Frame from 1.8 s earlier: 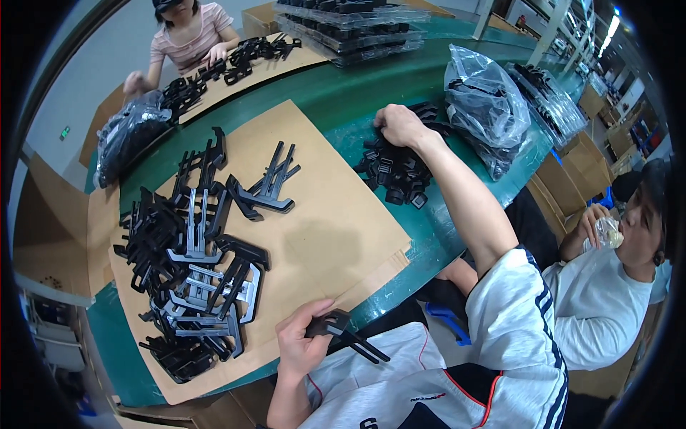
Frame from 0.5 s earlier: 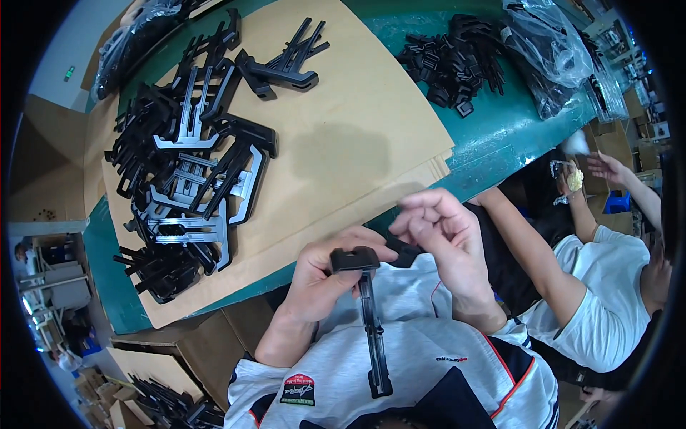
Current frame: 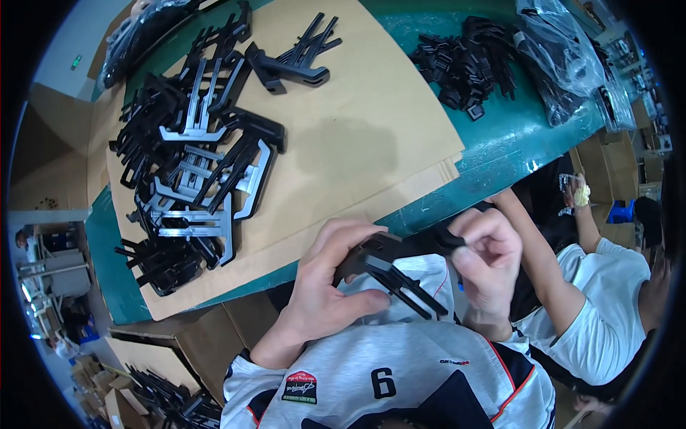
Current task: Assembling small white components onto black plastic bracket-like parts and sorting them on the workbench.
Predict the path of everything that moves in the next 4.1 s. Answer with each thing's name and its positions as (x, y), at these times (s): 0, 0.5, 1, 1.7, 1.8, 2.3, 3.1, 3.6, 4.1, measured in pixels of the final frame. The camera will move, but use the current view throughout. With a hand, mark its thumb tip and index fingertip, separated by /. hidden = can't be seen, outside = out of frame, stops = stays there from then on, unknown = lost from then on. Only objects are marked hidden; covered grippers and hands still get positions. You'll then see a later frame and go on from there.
black plastic two-pronged bracket: (381, 265) (406, 285) (420, 293) (419, 291) (421, 292) (383, 288) (405, 280) (412, 284) (434, 293)
small black square pad: (450, 240) (419, 264) (439, 277) (437, 275) (440, 276) (436, 272) (428, 264) (433, 267) hidden
left hand: (389, 277)/(392, 236) (418, 315)/(408, 257) (428, 322)/(424, 266) (426, 328)/(416, 263) (428, 326)/(418, 264) (377, 313)/(365, 259) (424, 308)/(402, 251) (429, 315)/(411, 257) (439, 314)/(427, 262)
right hand: (441, 254)/(450, 226) (425, 286)/(429, 257) (441, 292)/(454, 257) (441, 291)/(443, 263) (439, 292)/(434, 261) (414, 287)/(404, 244) (438, 281)/(421, 243) (446, 288)/(429, 239) (444, 283)/(420, 241)

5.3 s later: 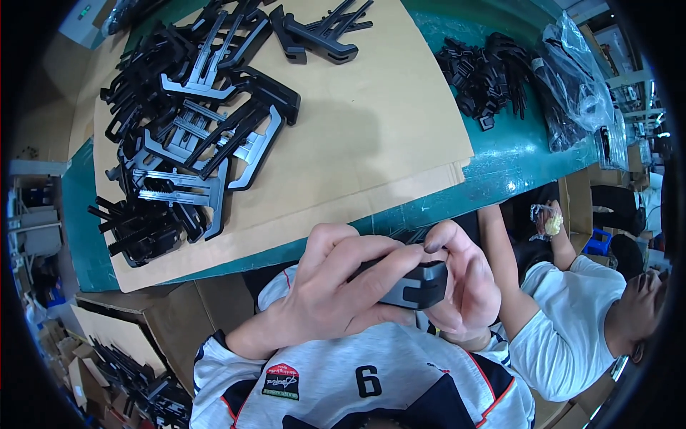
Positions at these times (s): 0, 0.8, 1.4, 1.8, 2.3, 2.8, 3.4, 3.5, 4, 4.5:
black plastic two-pronged bracket: (413, 283) (324, 230) (377, 189) (390, 187) (391, 198) (400, 208) (404, 213) (402, 213) (402, 216) (385, 198)
left hand: (416, 319)/(407, 251) (301, 228)/(269, 161) (301, 148)/(359, 137) (331, 156)/(365, 149) (320, 166)/(355, 158) (330, 174)/(363, 165) (352, 187)/(371, 173) (352, 190)/(371, 176) (346, 184)/(366, 172) (331, 183)/(346, 160)
right hand: (453, 292)/(435, 241) (490, 137)/(501, 129) (499, 140)/(507, 127) (443, 226)/(461, 165) (442, 245)/(434, 172) (444, 252)/(443, 188) (442, 255)/(450, 207) (437, 252)/(446, 208) (448, 247)/(451, 201) (402, 254)/(407, 208)

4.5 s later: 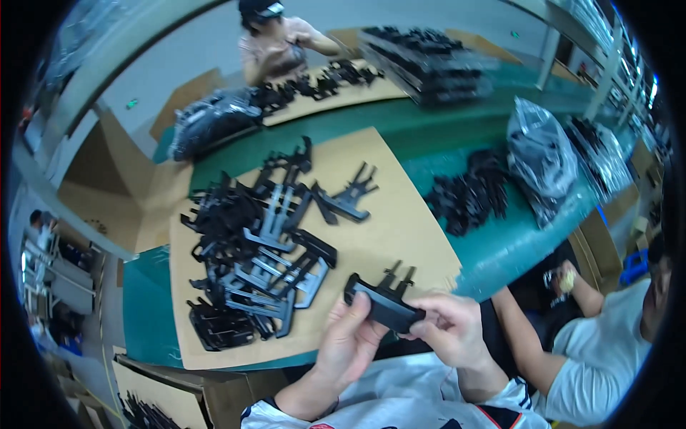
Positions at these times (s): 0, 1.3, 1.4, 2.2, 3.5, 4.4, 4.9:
black plastic two-pronged bracket: (386, 304) (390, 345) (392, 345) (414, 352) (409, 330) (390, 334) (387, 332)
small black square pad: hidden (417, 325) (415, 323) (428, 344) hidden hidden hidden
left hand: (353, 298)/(362, 285) (407, 364)/(401, 323) (408, 364)/(402, 323) (418, 366)/(422, 336) (403, 355)/(405, 335) (383, 343)/(384, 311) (397, 346)/(389, 326)
right hand: (402, 335)/(400, 307) (427, 328)/(428, 308) (427, 330)/(428, 310) (429, 349)/(437, 327) (441, 313)/(417, 289) (409, 325)/(393, 290) (409, 318)/(387, 290)

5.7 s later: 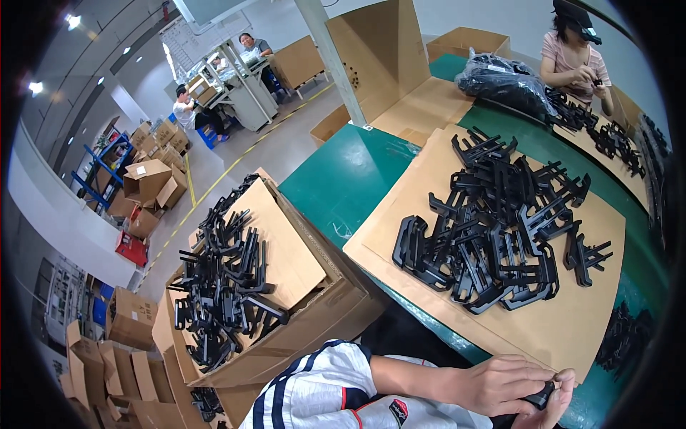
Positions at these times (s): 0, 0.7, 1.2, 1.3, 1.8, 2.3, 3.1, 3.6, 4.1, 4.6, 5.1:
black plastic two-pronged bracket: (538, 395) (533, 394) (515, 368) (503, 375) (502, 359) (490, 340) (496, 355) (507, 369) hidden hidden hidden
left hand: (528, 404)/(544, 382) (524, 405)/(550, 389) (508, 382)/(522, 359) (500, 382)/(510, 362) (505, 365)/(519, 347) (492, 343)/(499, 323) (501, 363)/(504, 338) (509, 355)/(518, 339) (505, 352)/(517, 346) stops
right hand: (550, 392)/(554, 374) (554, 389)/(551, 373) (556, 364)/(550, 356) (576, 363)/(571, 354) (504, 370)/(500, 358) (492, 351)/(486, 348) (482, 373)/(489, 371) (510, 391)/(508, 378) unknown

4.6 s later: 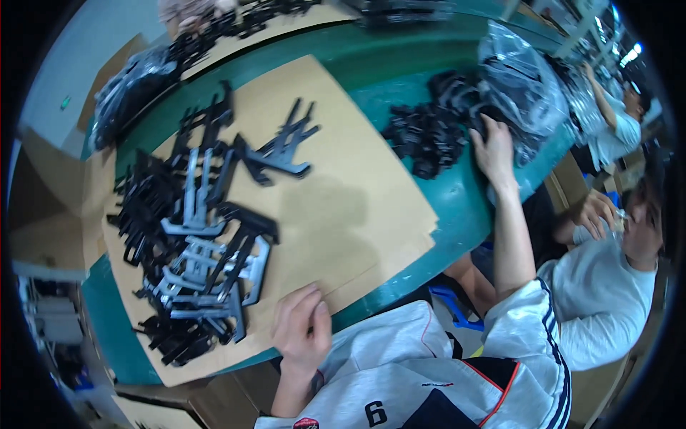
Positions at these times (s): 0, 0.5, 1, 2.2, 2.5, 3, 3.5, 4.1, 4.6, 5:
black plastic two-pronged bracket: (279, 158) (285, 156) (304, 319) (318, 343) (320, 343) (338, 404) (349, 380) (348, 361) stops
small black square pad: hidden hidden hidden hidden hidden (367, 334) (351, 336) (372, 338) stops
left hand: (323, 304)/(321, 294) (325, 301)/(322, 290) (280, 331)/(255, 286) (282, 338)/(306, 310) (288, 340)/(311, 312) (358, 406)/(367, 356) (379, 384)/(363, 346) (374, 365)/(356, 333) (374, 368)/(359, 340) (371, 365)/(362, 340)
right hand: (477, 133)/(485, 117) (320, 180)/(315, 159) (353, 317)/(348, 307) (445, 165)/(444, 158) (452, 152)/(451, 149) (377, 308)/(369, 319) (363, 334)/(360, 321) (375, 354)/(374, 329) (380, 353)/(386, 326) (382, 351)/(374, 325)

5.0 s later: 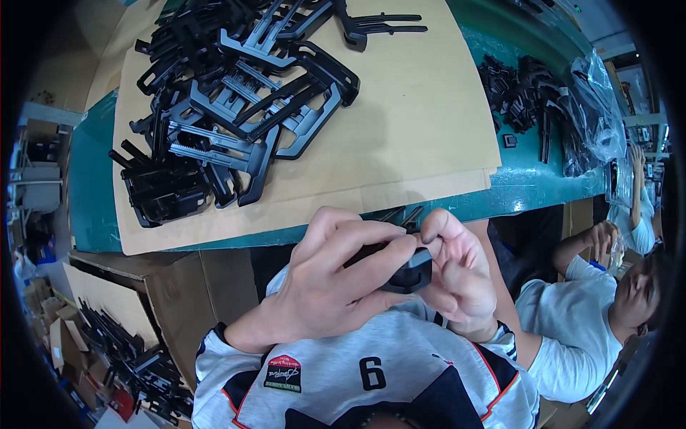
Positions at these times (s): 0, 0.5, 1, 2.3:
left hand: (400, 288)/(413, 248) (390, 287)/(409, 256) (402, 291)/(412, 251) (414, 285)/(423, 242)
right hand: (432, 270)/(429, 236) (425, 273)/(412, 237) (427, 273)/(412, 238) (440, 269)/(425, 226)

